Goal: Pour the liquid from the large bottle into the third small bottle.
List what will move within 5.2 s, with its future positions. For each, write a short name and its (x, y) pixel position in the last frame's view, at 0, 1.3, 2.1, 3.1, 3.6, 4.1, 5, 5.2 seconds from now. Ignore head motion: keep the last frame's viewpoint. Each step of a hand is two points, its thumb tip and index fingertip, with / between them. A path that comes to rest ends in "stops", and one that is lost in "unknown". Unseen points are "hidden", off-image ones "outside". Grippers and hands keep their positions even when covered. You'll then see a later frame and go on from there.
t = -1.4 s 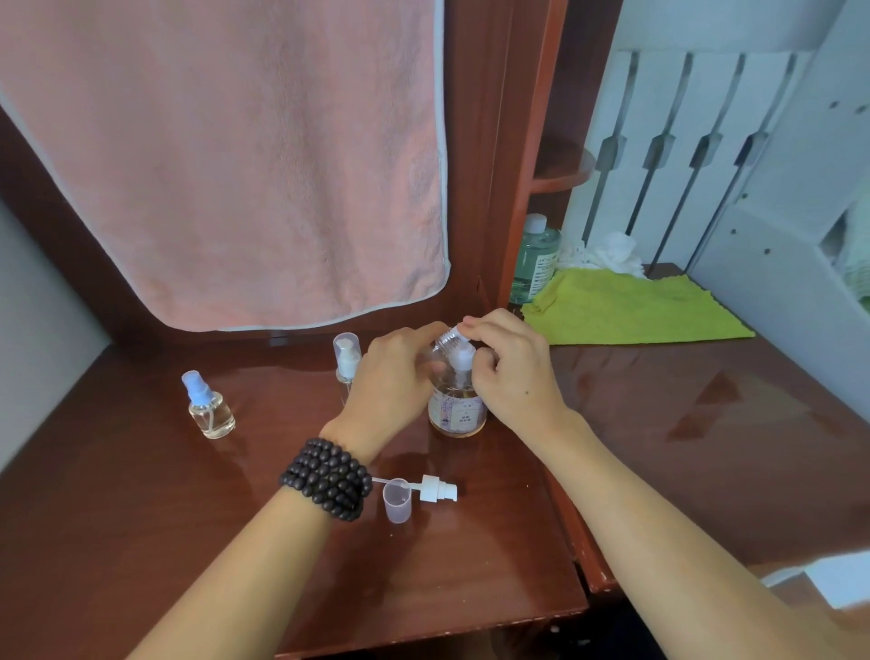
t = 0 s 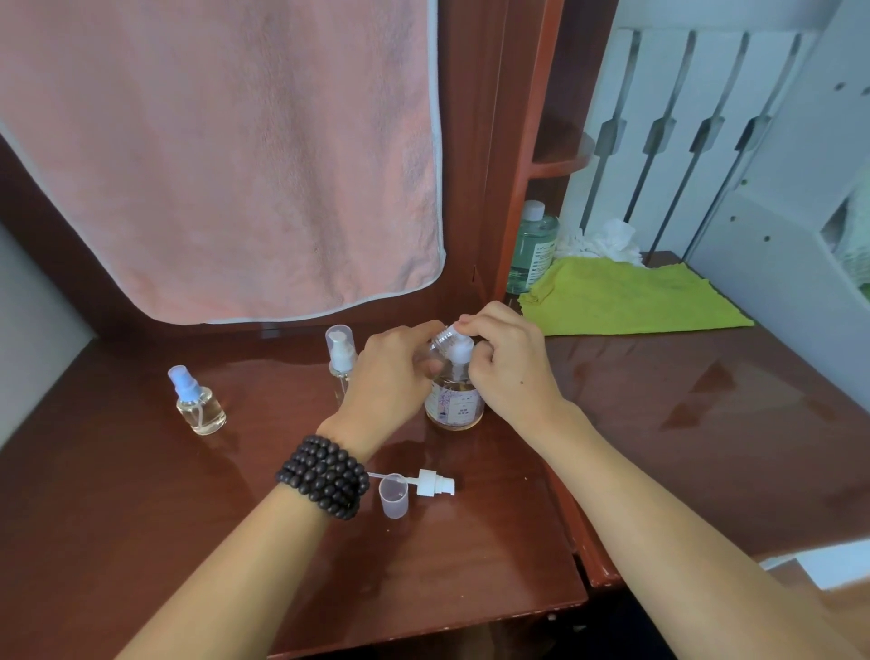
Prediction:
right hand: (495, 339)/(460, 326) (493, 344)/(460, 329) (468, 343)/(453, 327) (462, 354)/(456, 338) (480, 352)/(458, 329) (464, 355)/(455, 326) stops

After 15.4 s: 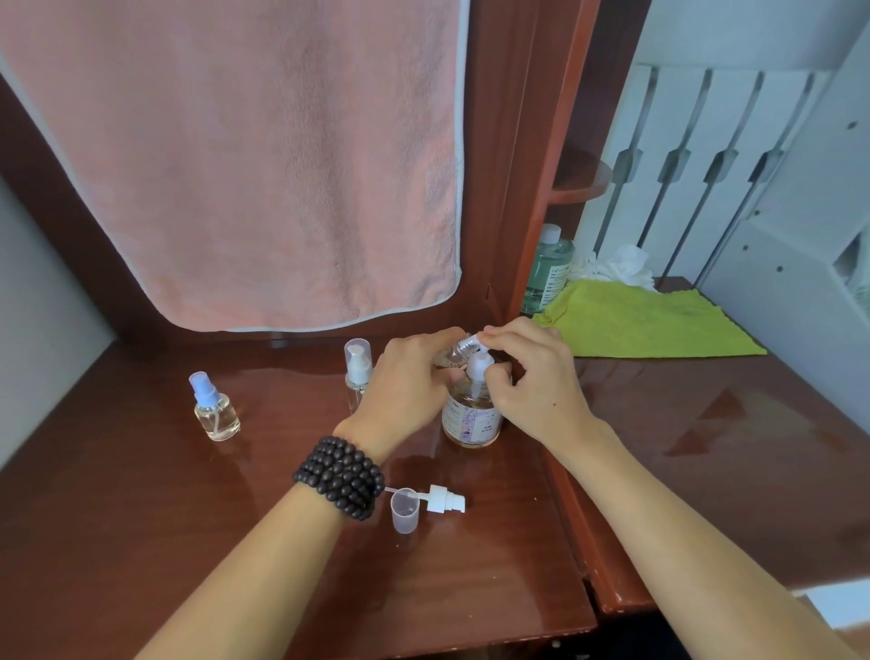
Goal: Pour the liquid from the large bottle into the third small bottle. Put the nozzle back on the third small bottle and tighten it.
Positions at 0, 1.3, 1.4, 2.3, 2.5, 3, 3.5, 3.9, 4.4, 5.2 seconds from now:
small clear bottle: (451, 355) (453, 357) (452, 362) (419, 377) (402, 383) (346, 439) (342, 452) (351, 462) (373, 475) (387, 473)
white spray nozzle with tube: (442, 499) (442, 499) (442, 499) (442, 499) (442, 499) (437, 499) (452, 460) (505, 377) (469, 398) (430, 413)
left hand: (455, 373)/(474, 349) (457, 373)/(478, 349) (457, 379)/(478, 355) (430, 374)/(434, 347) (411, 369)/(411, 336) (353, 428)/(345, 383) (351, 446)/(346, 403) (360, 459)/(355, 416) (385, 481)/(387, 436) (411, 469)/(413, 424)
right hand: (505, 359)/(479, 338) (505, 360)/(480, 340) (505, 364)/(481, 347) (500, 356)/(476, 339) (479, 370)/(454, 349) (441, 503)/(419, 461) (446, 472)/(441, 440) (499, 400)/(486, 376) (481, 424)/(455, 403) (441, 426)/(410, 405)

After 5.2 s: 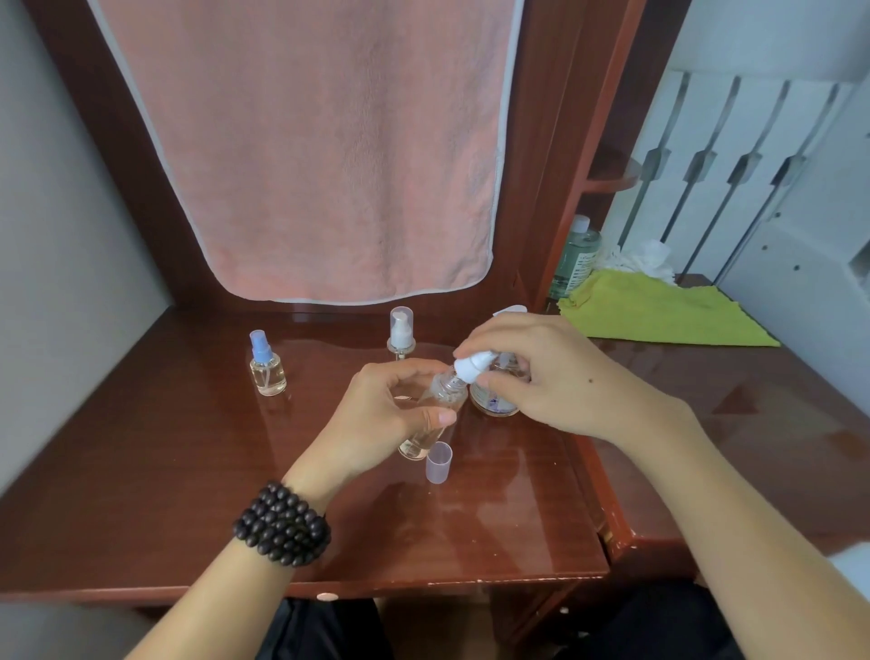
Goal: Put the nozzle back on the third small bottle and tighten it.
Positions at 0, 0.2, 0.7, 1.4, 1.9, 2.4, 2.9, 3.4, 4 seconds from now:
small clear bottle: (430, 418) (429, 416) (432, 414) (430, 403) (429, 398) (424, 388) (424, 386) (399, 378) (404, 404)
white spray nozzle with tube: (470, 366) (469, 366) (471, 381) (469, 385) (469, 377) (468, 370) (467, 364) (420, 349) (419, 351)
clear plastic cap: (438, 463) (438, 463) (438, 463) (438, 463) (438, 463) (438, 463) (438, 463) (438, 463) (462, 354)
left hand: (450, 415)/(454, 377) (452, 414)/(456, 375) (464, 418)/(463, 377) (457, 423)/(459, 386) (459, 417)/(460, 377) (459, 409)/(457, 365) (457, 405)/(456, 363) (425, 385)/(413, 344) (425, 391)/(415, 354)
right hand: (482, 375)/(456, 355) (475, 375)/(450, 356) (447, 367)/(493, 384) (472, 406)/(461, 377) (471, 389)/(466, 375) (462, 380)/(468, 374) (453, 366)/(469, 376) (450, 394)/(452, 377) (464, 334)/(456, 346)

